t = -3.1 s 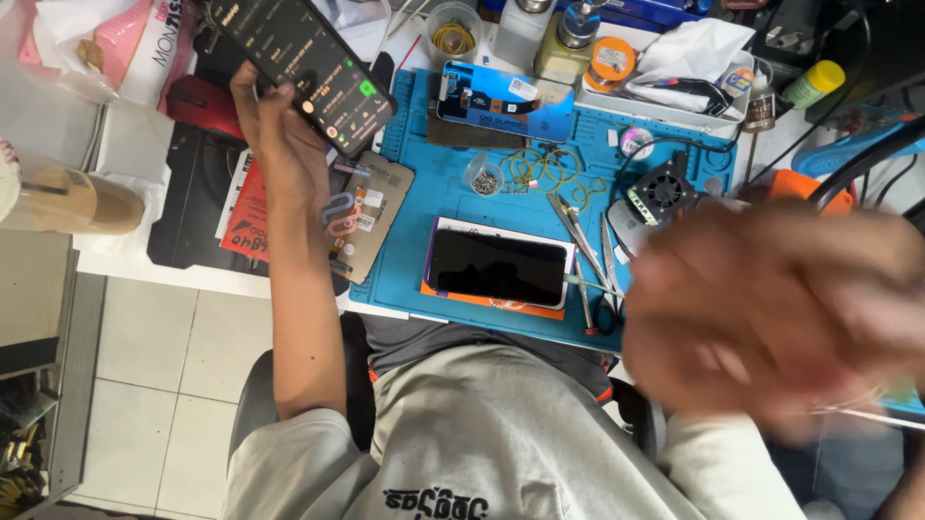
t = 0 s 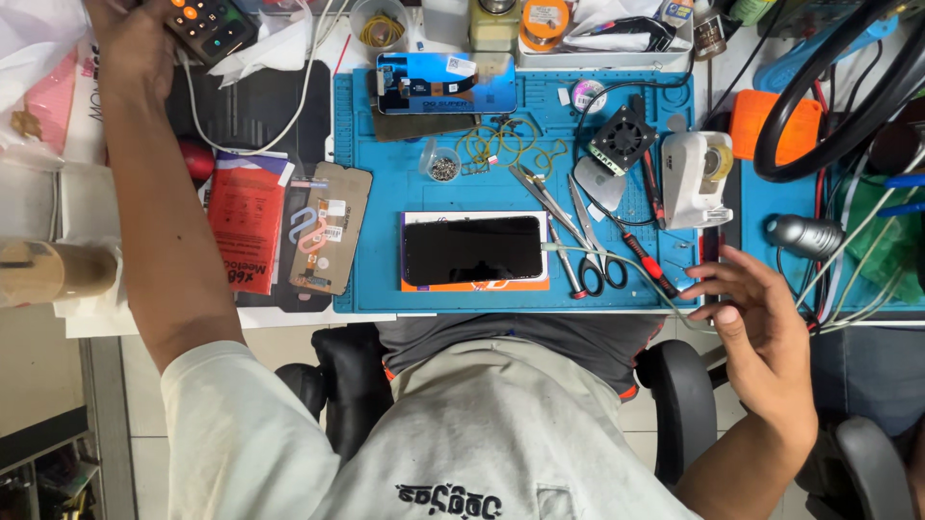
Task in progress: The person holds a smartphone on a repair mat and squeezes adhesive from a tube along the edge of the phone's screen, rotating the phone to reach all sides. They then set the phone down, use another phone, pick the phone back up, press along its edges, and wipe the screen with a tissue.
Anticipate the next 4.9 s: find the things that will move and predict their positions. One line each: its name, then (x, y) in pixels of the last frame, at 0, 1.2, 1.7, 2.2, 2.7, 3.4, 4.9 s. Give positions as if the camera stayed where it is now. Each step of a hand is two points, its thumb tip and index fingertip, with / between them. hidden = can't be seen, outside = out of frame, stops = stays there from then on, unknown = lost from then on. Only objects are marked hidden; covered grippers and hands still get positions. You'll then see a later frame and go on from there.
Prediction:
black smartphone with dark screen: (473, 250) (473, 250) (473, 250) (473, 250) (473, 250) (473, 250) (511, 233)
pale green charging cable: (622, 260) (622, 260) (622, 260) (622, 260) (622, 260) (622, 260) (615, 316)
right hand: (716, 306)/(726, 250) (686, 294)/(694, 240) (667, 275)/(669, 218) (632, 281)/(632, 229) (557, 293)/(562, 233) (558, 289)/(565, 219) (575, 317)/(595, 303)

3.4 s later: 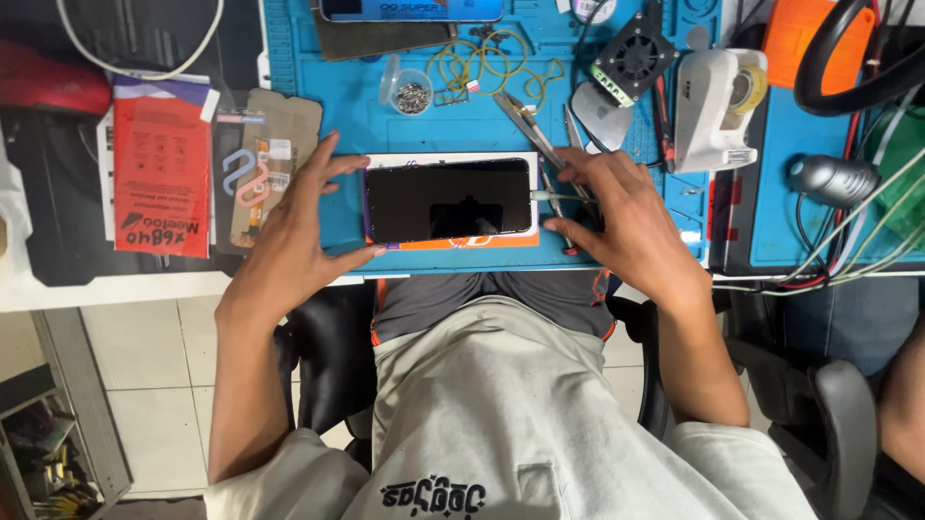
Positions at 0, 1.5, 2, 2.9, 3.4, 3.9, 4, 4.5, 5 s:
black smartphone with dark screen: (448, 201) (493, 165) (502, 165) (543, 140) (529, 135) (527, 130) (527, 132) (528, 136) (529, 144)
pale green charging cable: (567, 196) (592, 266) (593, 277) (610, 262) (598, 258) (596, 253) (596, 254) (595, 257) (579, 268)
left hand: (381, 254)/(330, 129) (373, 149)/(431, 63) (395, 148)/(538, 68) (444, 101)/(588, 52) (428, 97)/(579, 45) (423, 91)/(574, 41) (421, 92)/(576, 42) (425, 105)/(577, 61) (460, 123)/(581, 70)
right hand: (548, 231)/(559, 148) (568, 264)/(592, 249) (568, 271)/(595, 259) (585, 254)/(608, 246) (571, 252)/(599, 240) (573, 246)/(599, 234) (572, 247)/(598, 235) (570, 250)/(595, 238) (554, 263)/(578, 255)

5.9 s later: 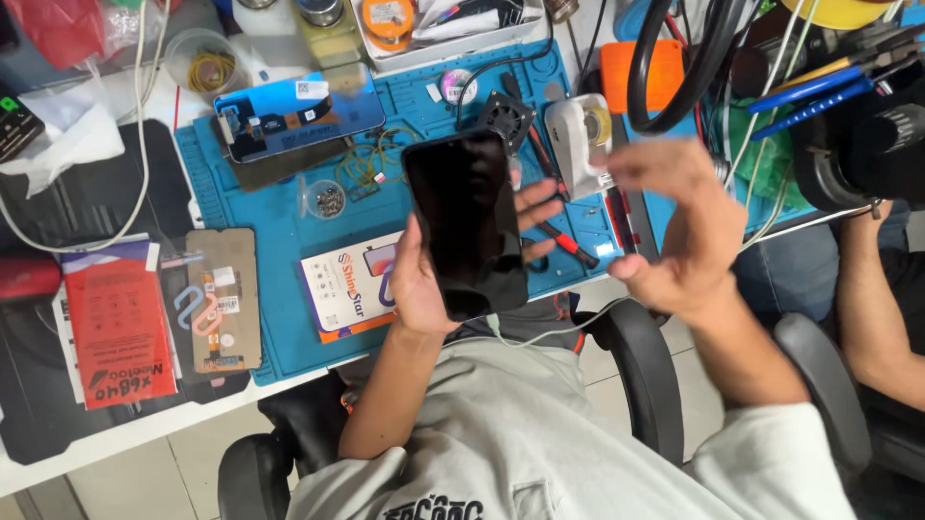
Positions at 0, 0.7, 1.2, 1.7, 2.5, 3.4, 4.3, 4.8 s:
black smartphone with dark screen: (465, 225) (494, 273) (503, 271) (500, 263) (496, 270) (479, 261) stops
pale green charging cable: (535, 339) (528, 353) (543, 343) (545, 328) (529, 378) (526, 392) (524, 398) (528, 407)
left hand: (409, 209)/(511, 169) (427, 264)/(552, 222) (437, 248)/(571, 235) (430, 249)/(564, 226) (428, 236)/(550, 224) (417, 228)/(499, 204) (422, 228)/(487, 213) (425, 226)/(480, 209)
right hand: (606, 257)/(627, 183) (593, 308)/(537, 185) (638, 277)/(552, 185) (637, 283)/(553, 179) (646, 293)/(559, 174) (557, 362)/(536, 209) (573, 393)/(530, 256) (587, 388)/(534, 251)

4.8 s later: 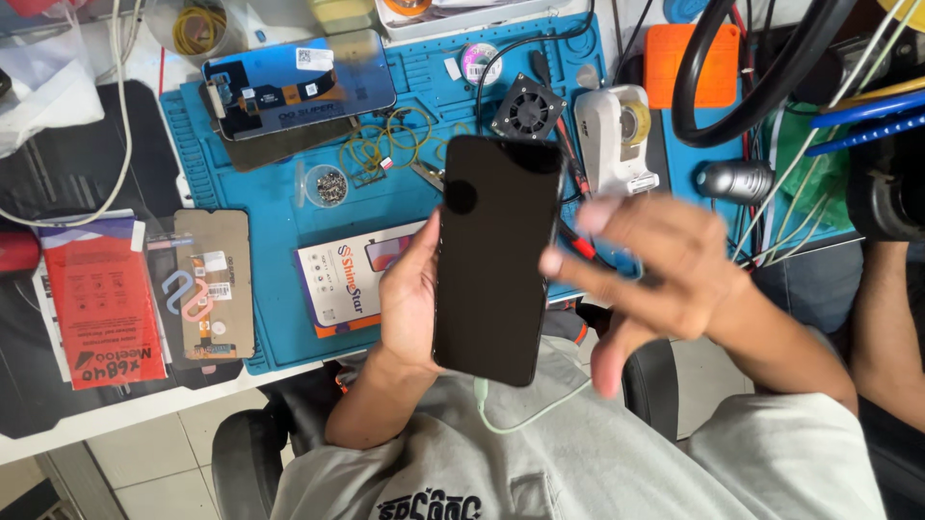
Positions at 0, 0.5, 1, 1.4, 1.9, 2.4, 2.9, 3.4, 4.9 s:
black smartphone with dark screen: (496, 260) (497, 246) (490, 227) (474, 213) (435, 206) (392, 223) (384, 243) (372, 250) (376, 233)
pale green charging cable: (530, 419) (532, 415) (541, 415) (549, 404) (542, 350) (527, 301) (513, 300) (524, 295) (526, 291)
left hand: (434, 214)/(497, 201) (438, 200)/(515, 189) (429, 185)/(509, 170) (412, 184)/(494, 163) (352, 204)/(433, 133) (314, 268)/(382, 162) (310, 308)/(369, 189) (302, 319)/(349, 194) (284, 291)/(344, 170)
right hand: (597, 412)/(555, 259) (622, 430)/(555, 282) (627, 445)/(547, 298) (624, 434)/(545, 290) (566, 397)/(550, 258) (520, 404)/(527, 239) (499, 424)/(513, 269) (482, 459)/(494, 308) (488, 456)/(477, 313)

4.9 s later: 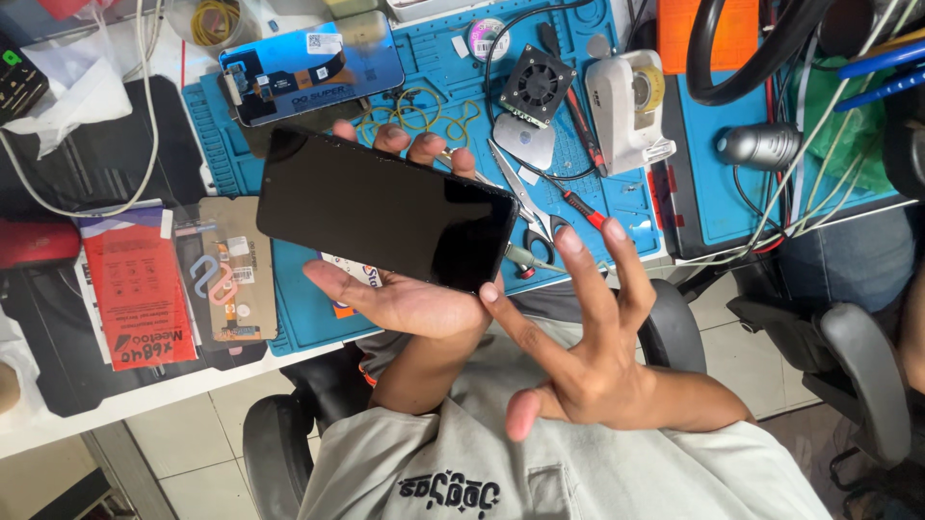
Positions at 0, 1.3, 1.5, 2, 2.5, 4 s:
black smartphone with dark screen: (386, 209) (479, 145) (529, 155) (567, 175) (550, 171) (548, 234)
pale green charging cable: (538, 264) (547, 319) (545, 351) (533, 327) (522, 334) (538, 335)
left hand: (299, 268)/(353, 148) (394, 139)/(490, 33) (448, 117)/(581, 57) (491, 126)/(622, 123) (484, 125)/(600, 121) (517, 211)/(587, 171)
right hand: (502, 428)/(490, 289) (623, 395)/(549, 257) (592, 417)/(523, 304) (568, 380)/(511, 264) (545, 408)/(486, 285) (611, 312)/(573, 157)

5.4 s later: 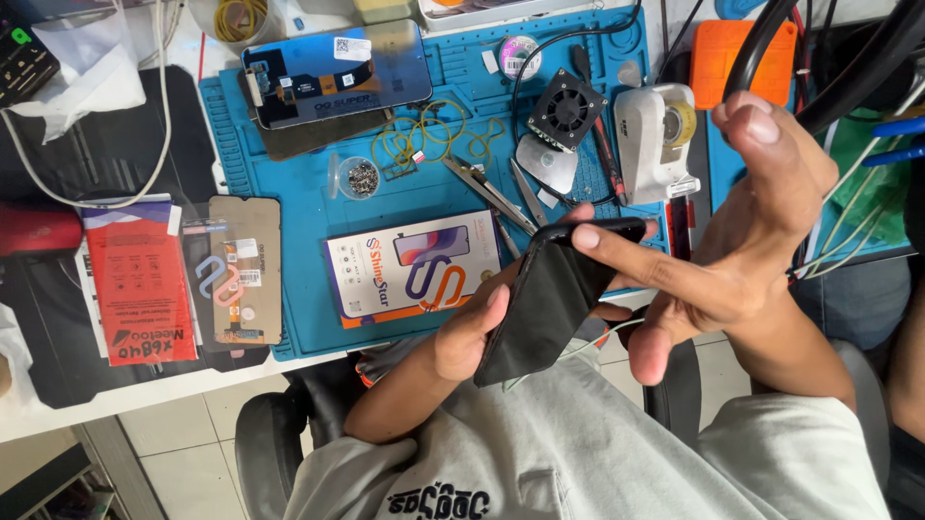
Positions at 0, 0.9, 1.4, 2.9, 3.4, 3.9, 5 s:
black smartphone with dark screen: (552, 296) (555, 313) (551, 329) (556, 316) (530, 270) (461, 210) (452, 241)
pale green charging cable: (575, 351) hidden hidden hidden hidden (512, 362) (512, 394)
left hand: (501, 284)/(586, 208) (492, 316)/(591, 258) (490, 349)/(594, 284) (501, 320)/(596, 257) (480, 235)/(552, 197) (394, 178)/(455, 102) (368, 196)/(481, 132)
right hand: (649, 396)/(598, 228) (587, 439)/(543, 315) (598, 474)/(582, 346) (601, 436)/(580, 278) (532, 416)/(493, 280) (633, 452)/(598, 347) (581, 431)/(520, 320)

